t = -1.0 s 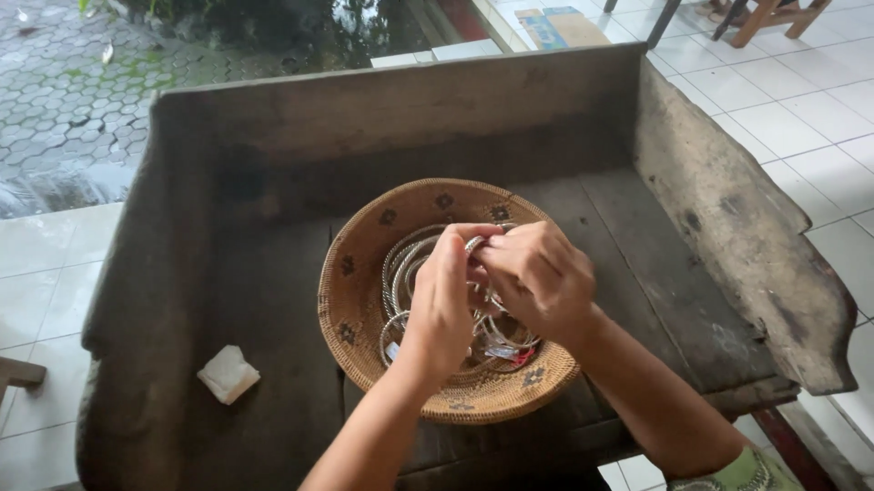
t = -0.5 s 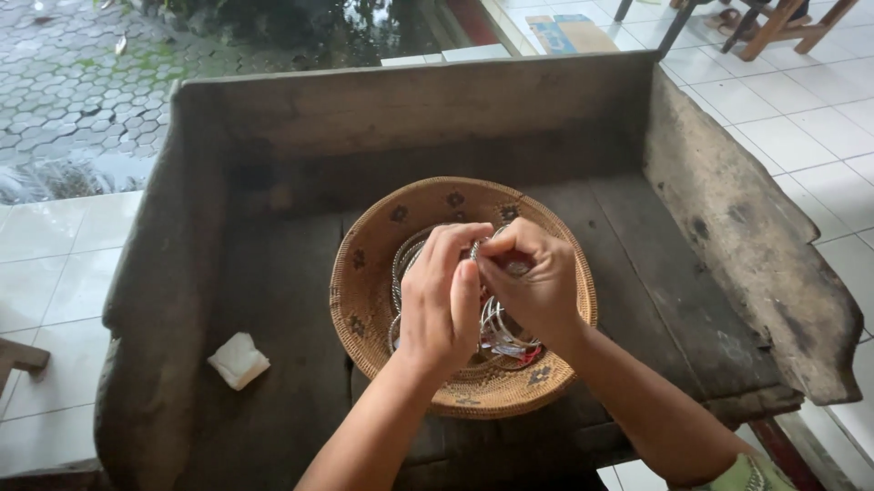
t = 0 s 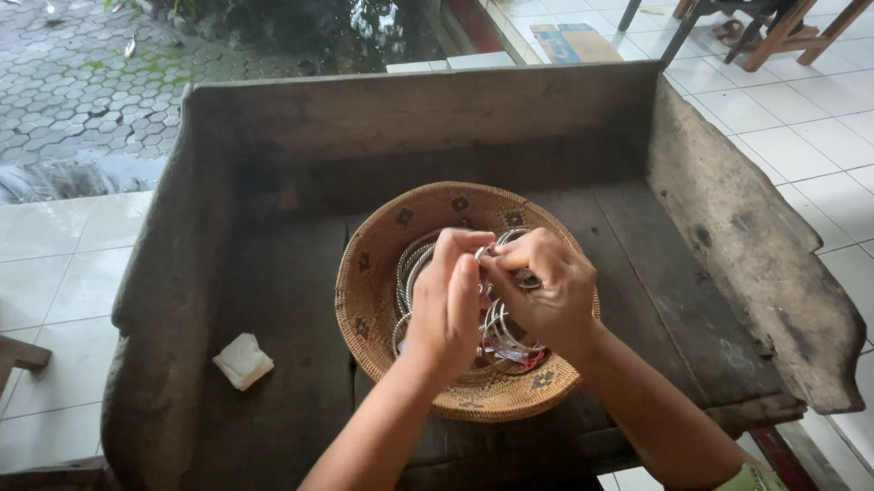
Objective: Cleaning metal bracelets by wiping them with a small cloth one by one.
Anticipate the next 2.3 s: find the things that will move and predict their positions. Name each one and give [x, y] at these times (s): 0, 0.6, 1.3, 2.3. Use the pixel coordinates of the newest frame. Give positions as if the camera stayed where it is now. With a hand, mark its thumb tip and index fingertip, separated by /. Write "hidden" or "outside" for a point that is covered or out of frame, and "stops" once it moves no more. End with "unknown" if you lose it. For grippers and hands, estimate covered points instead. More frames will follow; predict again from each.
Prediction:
silver metal bracelet: [483, 269] [488, 284] [507, 316] [485, 299]
left hand: [463, 264]/[493, 244] [469, 255]/[503, 260] [512, 358]/[521, 284] [485, 260]/[516, 293]
right hand: [478, 258]/[491, 269] [492, 281]/[490, 285] [471, 291]/[486, 293] [488, 308]/[493, 306]

